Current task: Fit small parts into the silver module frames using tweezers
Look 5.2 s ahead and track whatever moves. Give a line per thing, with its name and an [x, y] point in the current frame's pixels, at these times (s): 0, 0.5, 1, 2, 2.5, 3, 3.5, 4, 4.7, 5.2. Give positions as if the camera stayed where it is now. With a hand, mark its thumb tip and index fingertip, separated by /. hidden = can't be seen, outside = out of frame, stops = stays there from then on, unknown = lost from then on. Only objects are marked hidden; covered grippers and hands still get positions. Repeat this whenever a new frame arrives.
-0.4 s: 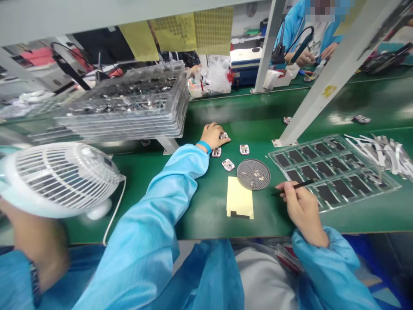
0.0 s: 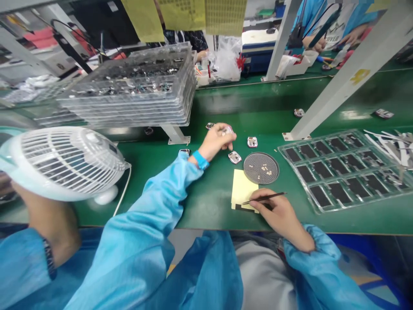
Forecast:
black tweezers: [265, 198] [270, 197] [278, 195] [280, 196] [389, 139] [365, 131] [275, 189] [266, 183] [261, 181] [263, 180]
silver module frame: [227, 132] [241, 190] [242, 191] [241, 187] [240, 183] [237, 184] [241, 187] [245, 183] stops
small black screen panel: hidden hidden hidden hidden hidden hidden [253, 194] [250, 184] hidden hidden
left hand: [238, 137]/[232, 132] [244, 189]/[246, 184] [243, 190]/[247, 186] [244, 189]/[245, 181] [246, 190]/[247, 176] [245, 187]/[239, 177] [245, 177]/[245, 180] [248, 192]/[249, 177] [248, 189]/[249, 179] [245, 190]/[251, 183]
right hand: [252, 202]/[251, 199] [257, 200]/[258, 199] [261, 194]/[261, 192] [261, 200]/[263, 200] [367, 142]/[373, 147] [347, 135]/[362, 143] [259, 194]/[259, 193] [252, 186]/[254, 196] [246, 187]/[250, 181] [244, 188]/[251, 189]

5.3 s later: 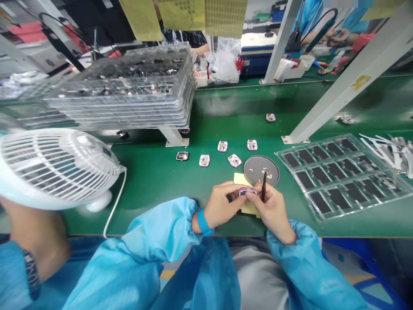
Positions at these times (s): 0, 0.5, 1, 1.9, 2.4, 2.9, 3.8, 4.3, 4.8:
black tweezers: [264, 186] [265, 185] [258, 191] [299, 182] [295, 190] [263, 200] [275, 203] [277, 202] [277, 205]
silver module frame: [247, 192] [244, 190] [240, 188] [224, 143] [218, 125] stops
silver module frame: [270, 117] [270, 117] [270, 117] [270, 117] [274, 116] [236, 190] [238, 194] stops
left hand: [247, 196]/[252, 189] [244, 193]/[248, 185] [243, 192]/[249, 185] [231, 123]/[228, 118] [273, 124]/[263, 120] [242, 193]/[240, 188] [239, 194]/[243, 190] [240, 193]/[244, 190] [242, 189]/[244, 188]
right hand: [245, 194]/[252, 195] [254, 186]/[252, 186] [250, 192]/[247, 188] [289, 179]/[283, 179] [287, 191]/[285, 188] [249, 206]/[250, 203] [256, 201]/[256, 197] [256, 200]/[258, 196] [256, 205]/[258, 205]

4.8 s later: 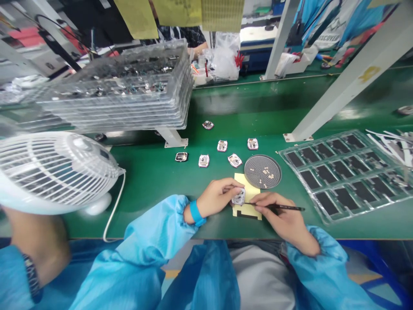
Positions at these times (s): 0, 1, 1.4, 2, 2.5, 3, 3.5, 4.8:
black tweezers: [279, 207] [378, 151] [393, 149] [266, 193] [264, 188] stops
silver module frame: [238, 196] [244, 194] [243, 195] [242, 195] [246, 193] [246, 192] [245, 193] [247, 196]
small black screen panel: hidden hidden [367, 156] [250, 198] [249, 192] hidden hidden hidden
left hand: [242, 190]/[244, 189] [248, 183]/[245, 184] [250, 196]/[243, 187] [242, 182]/[248, 184] [250, 202]/[251, 183] [250, 202]/[250, 182] [249, 199]/[251, 182] [246, 200]/[251, 194]
right hand: [257, 206]/[259, 206] [367, 159]/[383, 163] [364, 157]/[380, 159] [253, 202]/[256, 206] [253, 194]/[256, 203] [254, 194]/[257, 202] [253, 192]/[257, 201] [245, 198]/[253, 201]

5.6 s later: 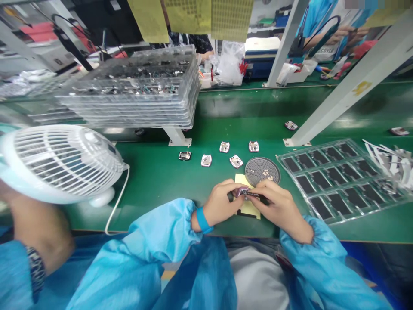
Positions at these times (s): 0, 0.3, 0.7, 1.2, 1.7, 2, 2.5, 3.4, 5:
black tweezers: [258, 196] [258, 196] [294, 181] [270, 199] [264, 200] [264, 201] [280, 197] [280, 200] hidden
silver module frame: [241, 191] [247, 185] [228, 156] [209, 127] stops
silver module frame: [254, 146] [254, 146] [254, 146] [257, 145] [245, 156] [240, 193] [242, 195] [242, 194] [246, 196]
left hand: [242, 195]/[249, 190] [241, 186]/[248, 178] [242, 133]/[237, 120] [261, 150]/[259, 142] [249, 163]/[251, 150] [240, 195]/[245, 188] [244, 194]/[249, 191] [241, 194]/[249, 188] [253, 196]/[248, 194]
right hand: [252, 198]/[248, 192] [255, 197]/[252, 194] [286, 177]/[278, 178] [258, 204]/[256, 202] [252, 205]/[252, 204] [253, 206]/[252, 206] [267, 196]/[267, 194] [262, 200]/[261, 197] unknown

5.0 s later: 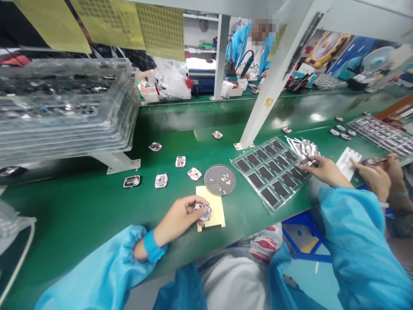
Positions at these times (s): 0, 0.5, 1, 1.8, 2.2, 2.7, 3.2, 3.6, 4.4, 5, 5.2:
black tweezers: hidden [284, 173] [228, 201] [224, 196] [224, 195] [221, 195] [222, 194] [221, 193] [219, 196] [218, 194] [222, 197]
small black screen panel: hidden [274, 178] [211, 210] [209, 206] hidden hidden hidden hidden hidden hidden hidden
left hand: [212, 208]/[209, 207] [213, 206]/[211, 208] [202, 197]/[211, 196] [210, 213]/[211, 196] [210, 213]/[212, 196] [211, 212]/[212, 196] [211, 210]/[212, 193] [205, 202]/[212, 193] [210, 211]/[213, 197] [208, 209]/[213, 202] [206, 210]/[213, 202]

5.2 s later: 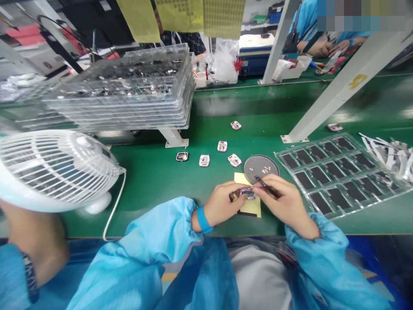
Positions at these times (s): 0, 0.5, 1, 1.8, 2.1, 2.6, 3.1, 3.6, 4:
black tweezers: [266, 187] [259, 193] [283, 169] [270, 201] [261, 199] [276, 198] [273, 196] [274, 196] [276, 198]
silver module frame: [247, 193] [244, 189] [225, 127] [207, 129] stops
silver module frame: [236, 126] [236, 126] [236, 126] [245, 179] [235, 193] [236, 193] [236, 193] stops
left hand: [246, 195]/[253, 189] [245, 193]/[251, 187] [224, 129]/[226, 124] [250, 190]/[248, 170] [240, 191]/[242, 187] [237, 192]/[243, 188] [237, 193]/[244, 188] [239, 190]/[244, 188] [243, 189]/[246, 186]
right hand: [258, 189]/[256, 188] [252, 194]/[249, 191] [278, 169]/[275, 169] [254, 206]/[255, 204] [249, 204]/[251, 202] [258, 199]/[261, 197] [255, 197]/[256, 194] [256, 197]/[259, 194] [257, 200]/[260, 199]

